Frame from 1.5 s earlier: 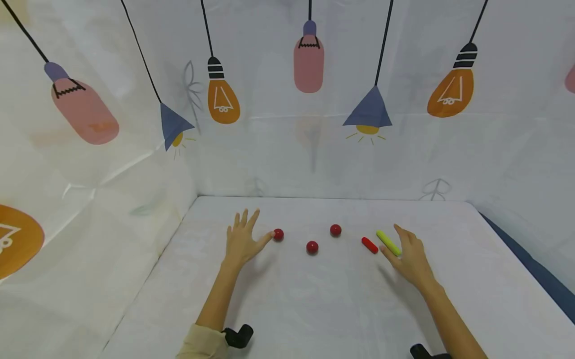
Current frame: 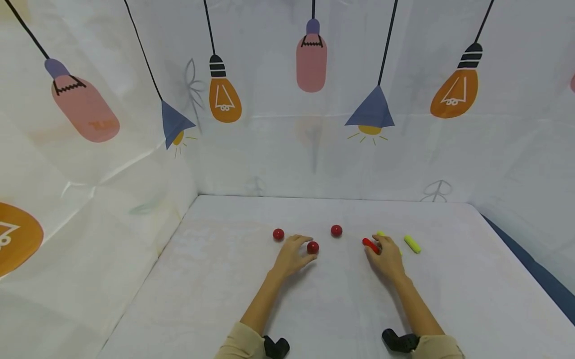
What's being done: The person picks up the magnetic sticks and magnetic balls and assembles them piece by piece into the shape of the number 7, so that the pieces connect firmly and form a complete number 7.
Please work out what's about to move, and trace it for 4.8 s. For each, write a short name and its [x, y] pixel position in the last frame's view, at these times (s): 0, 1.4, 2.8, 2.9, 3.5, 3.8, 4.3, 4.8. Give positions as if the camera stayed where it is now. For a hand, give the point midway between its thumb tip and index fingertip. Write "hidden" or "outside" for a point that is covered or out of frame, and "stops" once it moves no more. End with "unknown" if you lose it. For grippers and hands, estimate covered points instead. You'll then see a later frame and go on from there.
red magnetic ball: [313, 247] [310, 251] [302, 253] stops
short red magnetic stick: [371, 245] [372, 245] [359, 246] [357, 247] [352, 249] [349, 249] [341, 249] [334, 251]
left hand: [316, 251] [312, 254] [306, 257] stops
right hand: [373, 245] [373, 246] [359, 250] [358, 251] [353, 252] [349, 252] [341, 252] [334, 254]

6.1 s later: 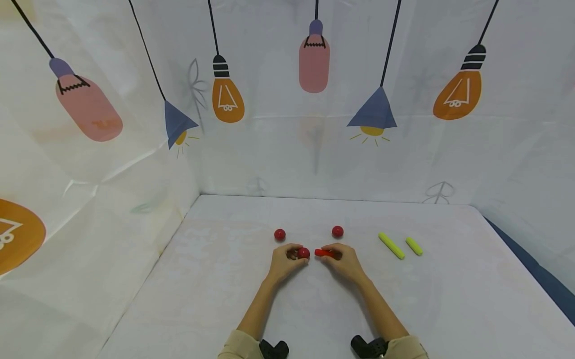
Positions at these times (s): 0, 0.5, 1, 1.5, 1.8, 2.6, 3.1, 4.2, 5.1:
right hand: [324, 257] [322, 258] [321, 258] [319, 258] [320, 259] [335, 252] [349, 239] [339, 232] [341, 237]

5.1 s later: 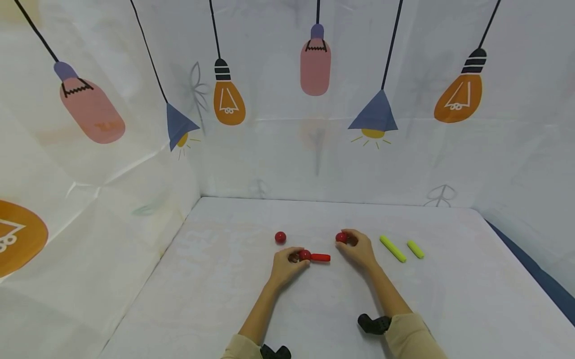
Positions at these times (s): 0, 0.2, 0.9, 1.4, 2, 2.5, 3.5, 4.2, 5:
red magnetic ball: [341, 238] [342, 241] [344, 249] [344, 253] [343, 257] [342, 258] [338, 259] stops
right hand: [342, 239] [343, 242] [344, 251] [345, 255] [344, 259] [343, 261] [338, 262] stops

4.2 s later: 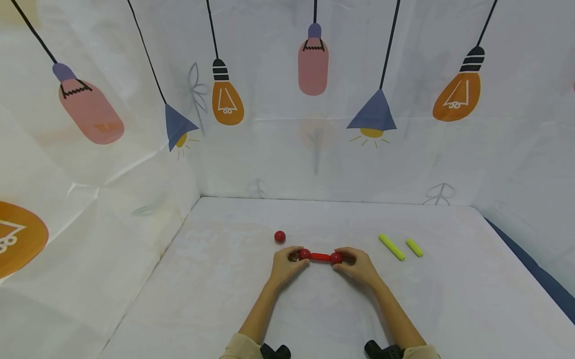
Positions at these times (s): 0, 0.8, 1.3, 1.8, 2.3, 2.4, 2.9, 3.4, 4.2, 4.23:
right hand: [335, 262] [336, 261] [350, 258] [374, 252] [397, 247] [397, 247] [395, 249] stops

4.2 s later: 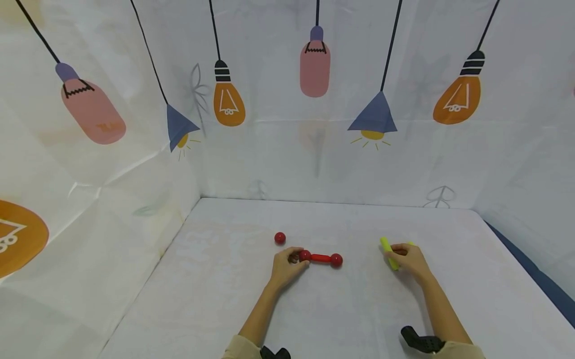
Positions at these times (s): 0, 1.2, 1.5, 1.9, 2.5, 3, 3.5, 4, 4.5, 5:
long yellow-green magnetic stick: [390, 254] [368, 268] [362, 272] [355, 279] [345, 283] [339, 283] [336, 281] stops
right hand: [393, 254] [372, 267] [366, 270] [359, 275] [349, 279] [342, 279] stops

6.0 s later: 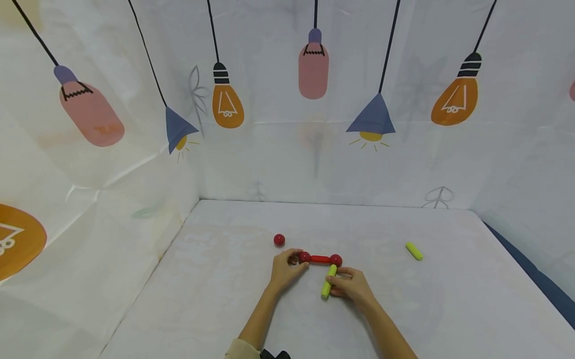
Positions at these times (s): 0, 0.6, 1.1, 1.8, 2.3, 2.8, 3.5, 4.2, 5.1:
left hand: [307, 260] [307, 260] [307, 260] [303, 261] [323, 277] [331, 281] stops
right hand: [333, 278] [332, 278] [333, 278] [333, 278] [333, 277] [334, 278] [356, 279] [414, 270] [421, 257]

